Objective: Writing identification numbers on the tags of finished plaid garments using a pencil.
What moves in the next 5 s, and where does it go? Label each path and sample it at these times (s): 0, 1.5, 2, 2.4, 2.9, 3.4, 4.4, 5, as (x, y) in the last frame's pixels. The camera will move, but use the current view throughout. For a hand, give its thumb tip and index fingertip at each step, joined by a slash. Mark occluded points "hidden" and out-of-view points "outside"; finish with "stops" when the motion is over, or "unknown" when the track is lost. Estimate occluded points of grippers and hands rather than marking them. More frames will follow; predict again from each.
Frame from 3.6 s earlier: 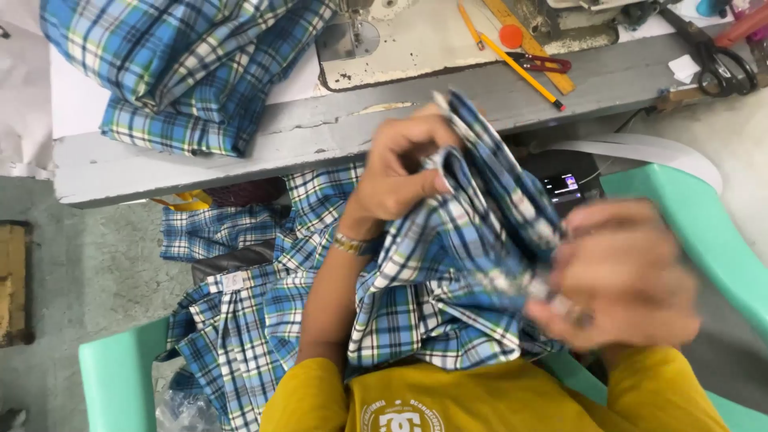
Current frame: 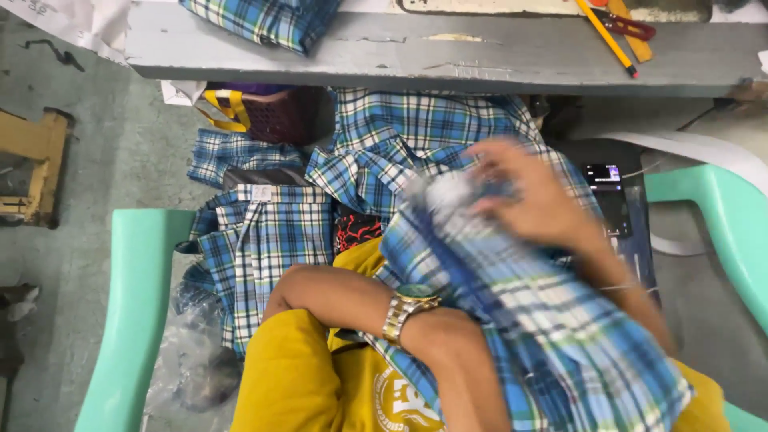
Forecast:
blue plaid garment: (546, 324) outside hidden hidden hidden hidden outside outside
blue plaid pleated skirt with numbered tag: (271, 258) (271, 258) (271, 258) (271, 258) (235, 243) (432, 106) (491, 153) (492, 134)
long yellow pencil with eraser: (605, 34) (605, 34) (605, 34) (605, 34) (605, 34) (605, 34) (605, 34) (670, 3)
left hand: (440, 323)/(443, 335) (207, 237)/(202, 200) (227, 236)/(215, 221) (263, 253)/(239, 268) (238, 262)/(214, 281) (337, 162)/(340, 172) (452, 55)/(422, 35) (454, 34)/(441, 0)
right hand: (485, 198)/(496, 174) outside unknown

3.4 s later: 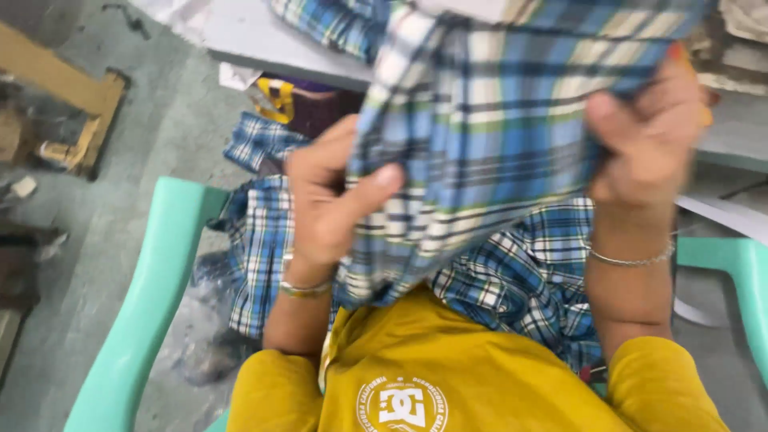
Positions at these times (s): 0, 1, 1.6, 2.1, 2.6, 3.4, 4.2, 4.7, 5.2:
blue plaid pleated skirt with numbered tag: (492, 132) (532, 184) (537, 166) (534, 160) stops
long yellow pencil with eraser: (662, 78) (662, 78) (740, 69) (657, 21) (624, 33) (600, 65) (595, 59) stops
left hand: (400, 172)/(397, 181) (511, 84)/(485, 59) (516, 63)/(509, 29) (523, 64)/(515, 41) (515, 63)/(509, 46) stops
right hand: (586, 100)/(619, 38) (614, 105)/(624, 96) (716, 93)/(709, 104) (595, 27)/(555, 44) (557, 32)/(544, 46) (533, 49)/(524, 63) (532, 46)/(523, 60) stops

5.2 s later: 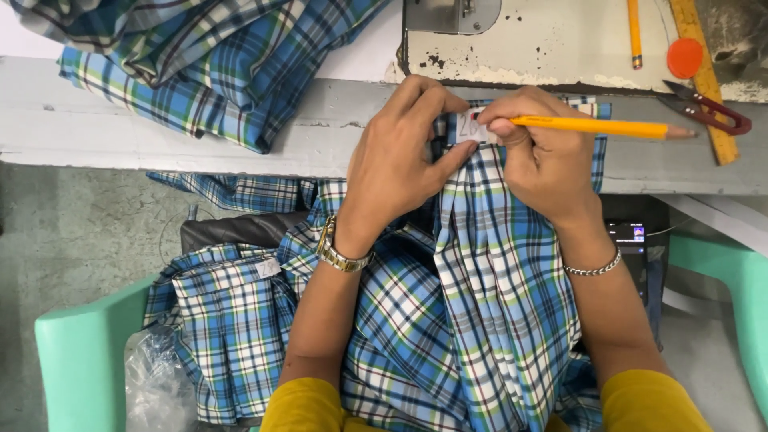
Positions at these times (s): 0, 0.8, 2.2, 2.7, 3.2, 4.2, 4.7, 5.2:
long yellow pencil with eraser: (588, 125) (599, 115) (608, 115) (607, 110) (604, 106) (616, 99) stops
right hand: (495, 111)/(482, 121) (498, 110)/(482, 120) (511, 111)/(496, 119) (510, 110)/(492, 116) (507, 110)/(489, 117) (511, 107)/(493, 120) (513, 109)/(492, 123) (507, 118)/(488, 135)

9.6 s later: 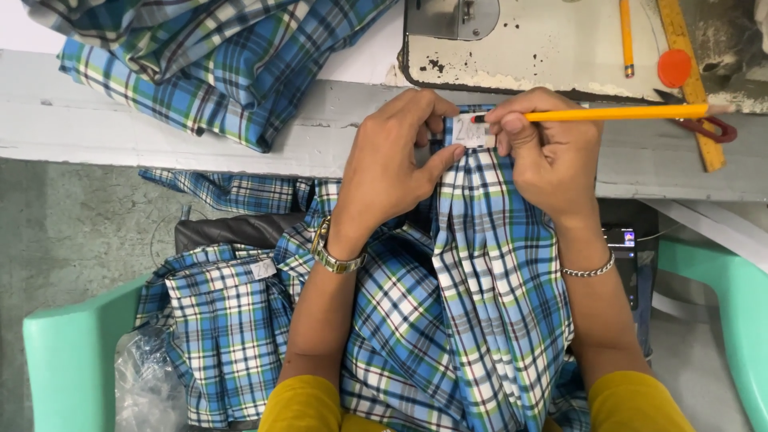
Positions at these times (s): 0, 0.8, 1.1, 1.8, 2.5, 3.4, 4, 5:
blue plaid pleated skirt with numbered tag: (504, 270) (503, 271) (501, 271) (499, 242) (499, 230) (511, 263) (507, 286) (503, 283)
long yellow pencil with eraser: (602, 114) (606, 106) (600, 109) (625, 105) (615, 136) (691, 113) (742, 164) (588, 120)
left hand: (463, 150)/(453, 120) (463, 150)/(453, 120) (463, 149)/(456, 119) (465, 141)/(456, 109) (466, 138)/(455, 108) (464, 148)/(454, 114) (464, 157)/(456, 119) (465, 148)/(456, 101)
right hand: (505, 108)/(489, 123) (507, 106)/(490, 123) (502, 107)/(486, 121) (572, 91)/(546, 84) (549, 105)/(534, 83) (636, 155)/outside (749, 150)/(709, 156) (511, 102)/(486, 94)

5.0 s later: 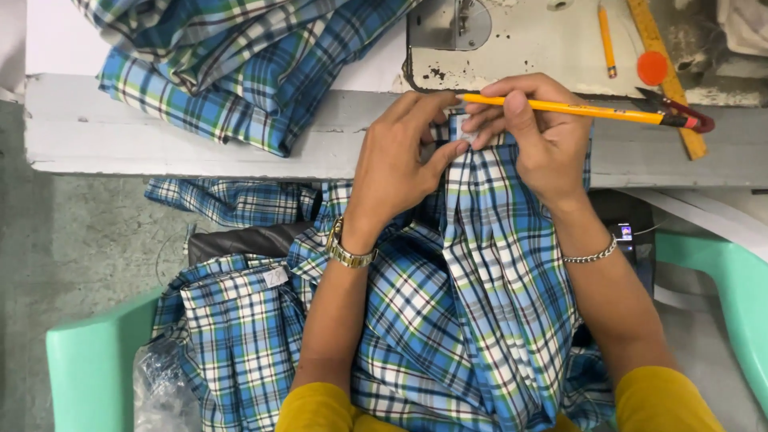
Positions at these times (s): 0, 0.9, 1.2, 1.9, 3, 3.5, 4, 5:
blue plaid pleated skirt with numbered tag: (511, 266) (503, 241) stops
left hand: (468, 145)/(459, 102) (463, 143)/(451, 120) stops
right hand: (510, 98)/(485, 94) (482, 112)/(480, 125) (481, 113)/(479, 126) (485, 107)/(485, 124) (482, 106)/(483, 126) (485, 107)/(484, 128) (488, 107)/(484, 128) (485, 113)/(484, 133)

